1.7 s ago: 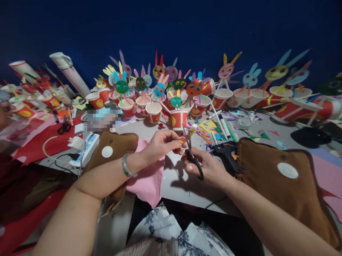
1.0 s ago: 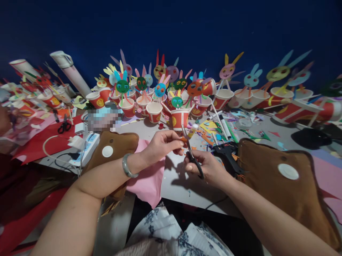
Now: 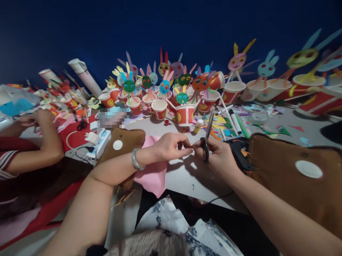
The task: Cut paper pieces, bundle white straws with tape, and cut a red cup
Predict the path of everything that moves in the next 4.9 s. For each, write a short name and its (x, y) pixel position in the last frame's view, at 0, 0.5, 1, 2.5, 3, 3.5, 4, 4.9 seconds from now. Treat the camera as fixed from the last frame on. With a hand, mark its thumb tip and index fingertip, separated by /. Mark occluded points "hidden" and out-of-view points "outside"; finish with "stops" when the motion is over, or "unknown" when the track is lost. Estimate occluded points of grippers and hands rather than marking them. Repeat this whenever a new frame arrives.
black-handled scissors: (207, 141) (202, 142) (200, 142) (198, 145) stops
small pink paper sheet: (153, 171) (153, 171) (149, 175) hidden (134, 162) stops
left hand: (191, 150)/(188, 148) (166, 147)/(173, 143) (150, 157)/(154, 162) unknown
right hand: (194, 148)/(194, 148) (195, 149)/(193, 148) (192, 151)/(192, 150) (189, 154)/(189, 155) stops

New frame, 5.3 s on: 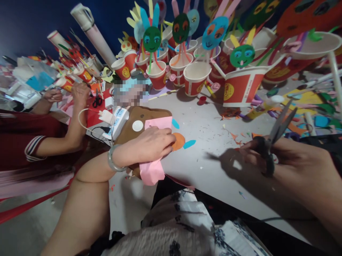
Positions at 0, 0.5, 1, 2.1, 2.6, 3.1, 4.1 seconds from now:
orange paper rabbit head with blue ears: (178, 142) (185, 142) (182, 142) (179, 142) stops
left hand: (172, 145)/(168, 146) (184, 142)/(180, 145) (179, 137)/(179, 141) (162, 150)/(164, 151) (161, 152)/(165, 152) (164, 155)/(173, 151) (168, 142)/(173, 132)

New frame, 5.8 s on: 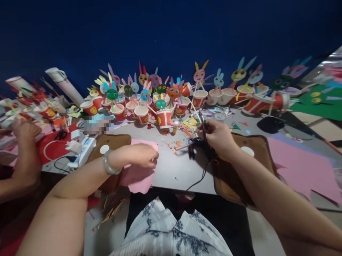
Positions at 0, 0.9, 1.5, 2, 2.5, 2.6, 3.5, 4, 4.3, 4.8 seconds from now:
black-handled scissors: hidden (220, 123) (191, 144) (210, 129) (227, 117) (227, 117) (215, 140) (216, 141) (199, 140) (216, 136)
black hot glue gun: (202, 146) (202, 146) (202, 146) (202, 146) (202, 146) (202, 146) (204, 138) (196, 138) (182, 140) (178, 132)
left hand: (155, 165)/(151, 164) (176, 144)/(174, 147) (185, 144)/(183, 146) (176, 142)/(177, 137) (172, 138)/(174, 139) (172, 136)/(177, 134) (166, 123)/(166, 125) (171, 137)/(173, 137) (184, 154)/(186, 152) (176, 145)/(175, 146)

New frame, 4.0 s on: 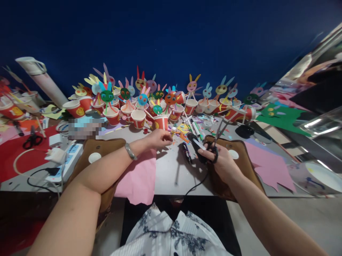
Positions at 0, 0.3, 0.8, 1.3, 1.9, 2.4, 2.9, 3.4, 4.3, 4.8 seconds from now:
black-handled scissors: (214, 146) (200, 145) (213, 142) (196, 149) (201, 151) (187, 151) (188, 144) (189, 146) (221, 146) (221, 149)
black hot glue gun: (196, 144) (184, 146) (179, 138) (172, 151) (176, 167) (178, 168) (174, 162) (166, 152) (164, 149) (160, 149)
left hand: (171, 143)/(172, 143) (188, 159)/(187, 157) (179, 151)/(177, 152) (165, 159)/(160, 159) (165, 170)/(166, 168) (165, 170)/(163, 166) (166, 166)/(161, 165) (154, 157)/(155, 160) (162, 153)/(155, 159) (158, 175)/(148, 173)
right hand: (198, 149)/(204, 151) (185, 147)/(190, 152) (197, 148)/(202, 147) (194, 152)/(197, 146) (205, 155)/(206, 148) (192, 157)/(192, 150) (193, 148)/(194, 147) (196, 151)/(195, 148) (219, 151)/(221, 151) (198, 200)/(195, 193)

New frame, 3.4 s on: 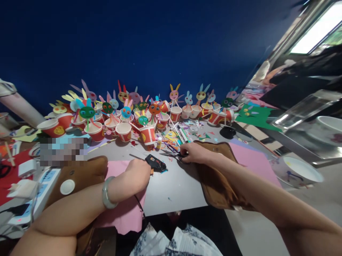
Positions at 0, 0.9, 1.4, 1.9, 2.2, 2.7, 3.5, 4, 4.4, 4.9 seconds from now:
black-handled scissors: (177, 154) (207, 151) stops
left hand: (143, 172)/(144, 174) (150, 167)/(143, 174) (144, 195)/(134, 194) (9, 249)/(17, 244) outside/(1, 235) (19, 209)/(15, 207) (21, 206)/(19, 210) (22, 204)/(17, 209) (22, 204)/(19, 207) (10, 203)/(7, 210)
right hand: (184, 158)/(183, 156) (205, 157)/(208, 156) (191, 216)/(188, 207) (184, 223)/(180, 217) (171, 209)/(172, 200) (152, 218)/(155, 208) (53, 202)/(41, 200) (48, 204)/(44, 202) stops

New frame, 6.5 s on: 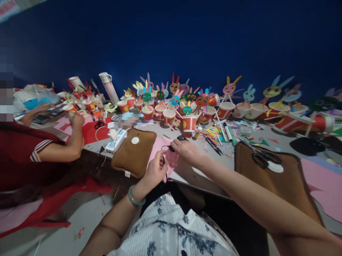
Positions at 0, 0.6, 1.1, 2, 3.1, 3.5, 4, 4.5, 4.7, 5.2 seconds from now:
small pink paper sheet: (163, 155) (163, 155) (163, 155) (167, 165) (168, 158) stops
black hot glue gun: (178, 142) (168, 138) (164, 133) stops
left hand: (166, 165)/(167, 152) (128, 173)/(132, 170) (149, 165)/(152, 165) (174, 148)/(175, 148) (198, 160)/(199, 162) (199, 161)/(199, 163) (200, 157)/(197, 160) (186, 134)/(185, 135) (189, 136)/(187, 136) (179, 129)/(178, 128)
right hand: (175, 149)/(173, 148) (158, 142)/(156, 143) (182, 155)/(181, 157) (228, 139)/(228, 140) (218, 149)/(222, 150) stops

